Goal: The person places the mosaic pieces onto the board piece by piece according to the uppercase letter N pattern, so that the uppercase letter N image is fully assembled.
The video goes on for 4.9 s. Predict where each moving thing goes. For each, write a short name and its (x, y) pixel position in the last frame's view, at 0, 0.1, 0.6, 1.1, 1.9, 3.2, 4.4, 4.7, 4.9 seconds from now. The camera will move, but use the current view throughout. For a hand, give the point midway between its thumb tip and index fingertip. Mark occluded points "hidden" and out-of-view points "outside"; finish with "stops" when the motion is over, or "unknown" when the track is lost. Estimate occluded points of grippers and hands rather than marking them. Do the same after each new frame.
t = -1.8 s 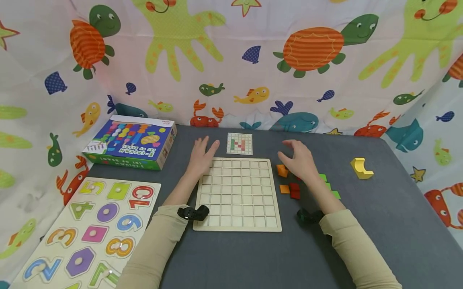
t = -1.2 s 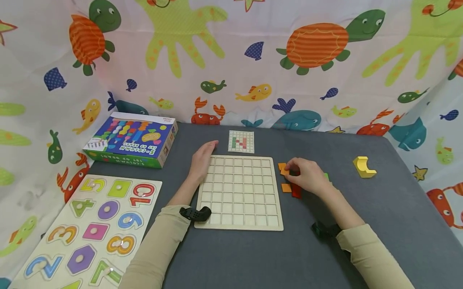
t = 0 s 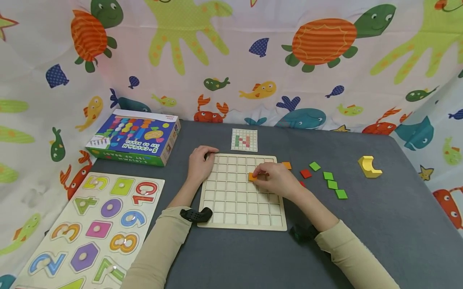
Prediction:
orange square tile: (287, 165) (287, 165) (287, 165) (287, 165) (285, 168) (253, 187) stops
right hand: (255, 179) (254, 180) (253, 180) (274, 164) (288, 169) (258, 190) (290, 182) (294, 190) (293, 191)

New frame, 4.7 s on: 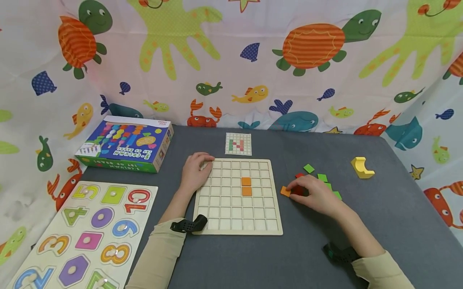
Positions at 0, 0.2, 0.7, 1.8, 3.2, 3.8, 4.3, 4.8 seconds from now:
orange square tile: (285, 191) (285, 191) (276, 190) (246, 200) stops
red square tile: (297, 188) (297, 188) (297, 188) (297, 188) (300, 189) (300, 188) (277, 193) (249, 211)
right hand: (289, 193) (287, 194) (280, 193) (250, 204) (304, 193) (302, 190) (281, 197) (254, 215)

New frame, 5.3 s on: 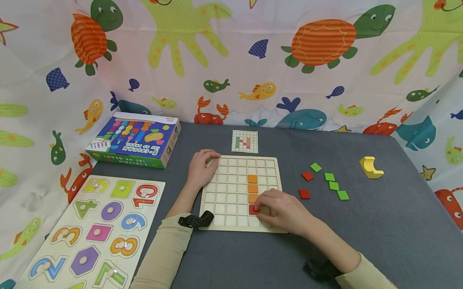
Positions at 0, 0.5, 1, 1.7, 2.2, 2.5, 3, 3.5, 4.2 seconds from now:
red square tile: (305, 194) (305, 194) (303, 194) (304, 194) (297, 193) (279, 191) (246, 196) (242, 198) (242, 198)
right hand: (258, 213) (265, 208) (304, 194) (306, 196) (300, 196) (282, 195) (249, 198) (246, 201) (252, 196)

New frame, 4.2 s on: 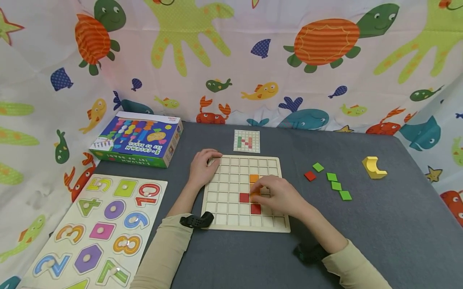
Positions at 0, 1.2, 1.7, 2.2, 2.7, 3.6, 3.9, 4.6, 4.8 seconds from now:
red square tile: (310, 176) (308, 176) (305, 179) (282, 180) (243, 185) (234, 187) stops
right hand: (254, 196) (309, 177) (307, 179) (284, 180) (248, 187) (239, 189) (239, 188) (280, 162) (302, 159)

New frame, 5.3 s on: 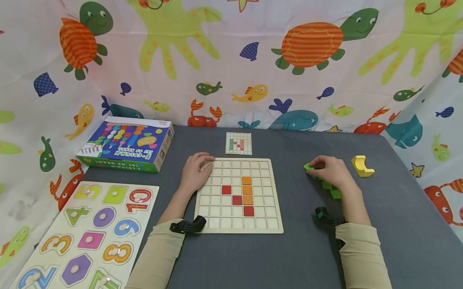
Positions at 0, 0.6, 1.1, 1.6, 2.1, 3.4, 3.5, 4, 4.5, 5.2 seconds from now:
green square tile: (308, 167) (291, 161) (241, 173) (217, 179) stops
green square tile: (322, 176) (322, 176) (322, 176) (322, 176) (322, 176) (322, 176) (322, 176) (323, 176) (308, 178) (286, 180)
right hand: (309, 168) (294, 164) (245, 174) (222, 180) (219, 182) (301, 178) (308, 178) (319, 176) (309, 178) (288, 179)

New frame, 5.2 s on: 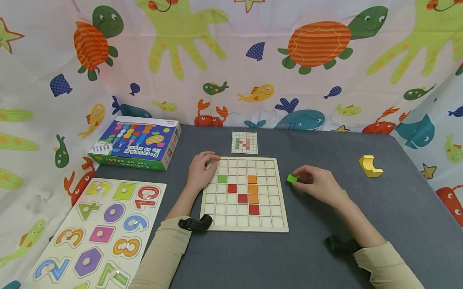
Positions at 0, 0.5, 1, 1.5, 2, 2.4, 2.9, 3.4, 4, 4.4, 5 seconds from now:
green square tile: (292, 179) (256, 182) (229, 188) (221, 187) stops
green square tile: (333, 186) (333, 186) (333, 186) (333, 186) (333, 186) (333, 186) (333, 186) (333, 186) (326, 185) (319, 185) (278, 182)
right hand: (294, 179) (258, 184) (233, 190) (225, 190) (231, 189) (254, 186) (296, 186) (330, 187) (328, 186) (320, 184) (280, 183)

